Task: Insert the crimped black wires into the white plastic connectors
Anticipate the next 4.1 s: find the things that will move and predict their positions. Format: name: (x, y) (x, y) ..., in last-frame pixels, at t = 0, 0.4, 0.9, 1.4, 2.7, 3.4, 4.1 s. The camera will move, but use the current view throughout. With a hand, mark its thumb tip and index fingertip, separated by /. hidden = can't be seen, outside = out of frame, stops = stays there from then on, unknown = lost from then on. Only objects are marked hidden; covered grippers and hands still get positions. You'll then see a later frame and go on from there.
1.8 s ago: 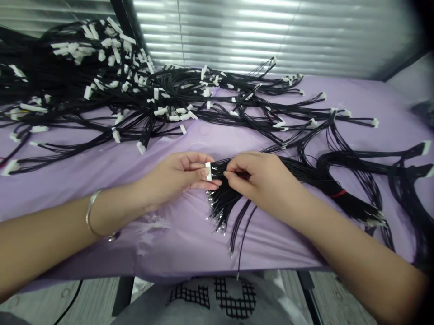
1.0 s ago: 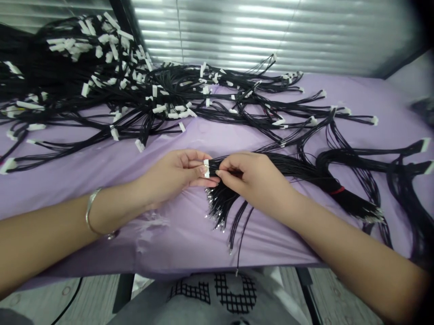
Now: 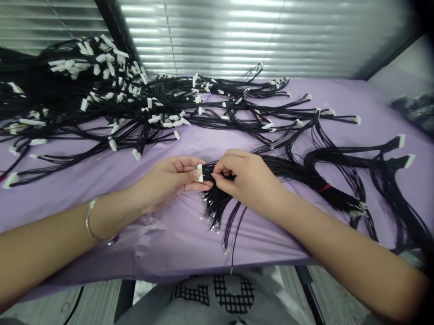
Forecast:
white connector with black wires: (201, 173) (201, 168) (200, 158) (199, 167) (200, 156) (199, 154) (396, 127)
left hand: (205, 173)/(208, 166) (206, 170)/(207, 163) (207, 173)/(201, 158) (220, 179)/(216, 180) (207, 162)/(219, 198) (202, 184)/(217, 178) (201, 189)/(218, 187)
right hand: (219, 175)/(218, 179) (215, 169)/(213, 168) (256, 145)/(253, 145) (263, 122)/(260, 125) (263, 111)/(256, 113) (274, 117)/(274, 121) outside

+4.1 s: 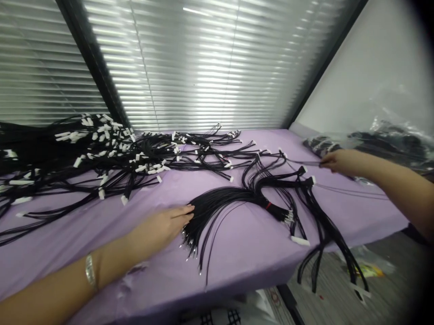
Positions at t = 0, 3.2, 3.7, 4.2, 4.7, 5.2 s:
white connector with black wires: hidden hidden (179, 148) (161, 168) (110, 235) (232, 114)
left hand: (181, 223)/(195, 219) (186, 229)/(197, 219) (185, 231)/(195, 219) (168, 189)/(155, 166) unknown

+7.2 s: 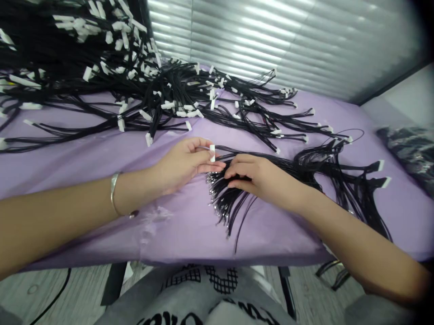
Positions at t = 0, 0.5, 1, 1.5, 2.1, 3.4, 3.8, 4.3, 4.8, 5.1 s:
white connector with black wires: (212, 153) (216, 157) (217, 157) (217, 159) (220, 163) stops
small bunch of crimped black wires: hidden (225, 174) (225, 174) (233, 168) stops
left hand: (215, 154)/(216, 147) (223, 158)/(225, 154) (222, 160)/(225, 158) (222, 160)/(225, 159) (227, 166)/(228, 162) stops
right hand: (230, 182)/(226, 182) (231, 179)/(225, 179) (234, 174)/(228, 176) (238, 169)/(240, 178) (237, 170)/(241, 179) (238, 173)/(242, 179) stops

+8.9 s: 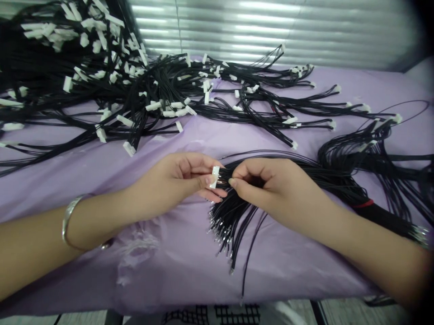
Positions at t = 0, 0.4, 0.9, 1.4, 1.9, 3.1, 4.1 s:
white connector with black wires: (214, 177) (215, 176) (215, 175) (217, 175) (218, 178) (209, 165) (211, 174)
left hand: (223, 180)/(229, 175) (224, 179)/(229, 172) (222, 180)/(227, 174) (222, 180)/(227, 171) (220, 183)/(224, 175) (214, 167)/(217, 162) (218, 175)/(220, 166)
right hand: (235, 186)/(238, 196) (237, 181)/(239, 194) (233, 179)/(235, 190) (236, 177)/(239, 191) (231, 180)/(231, 191) (244, 207)/(236, 200) (250, 174)/(244, 181)

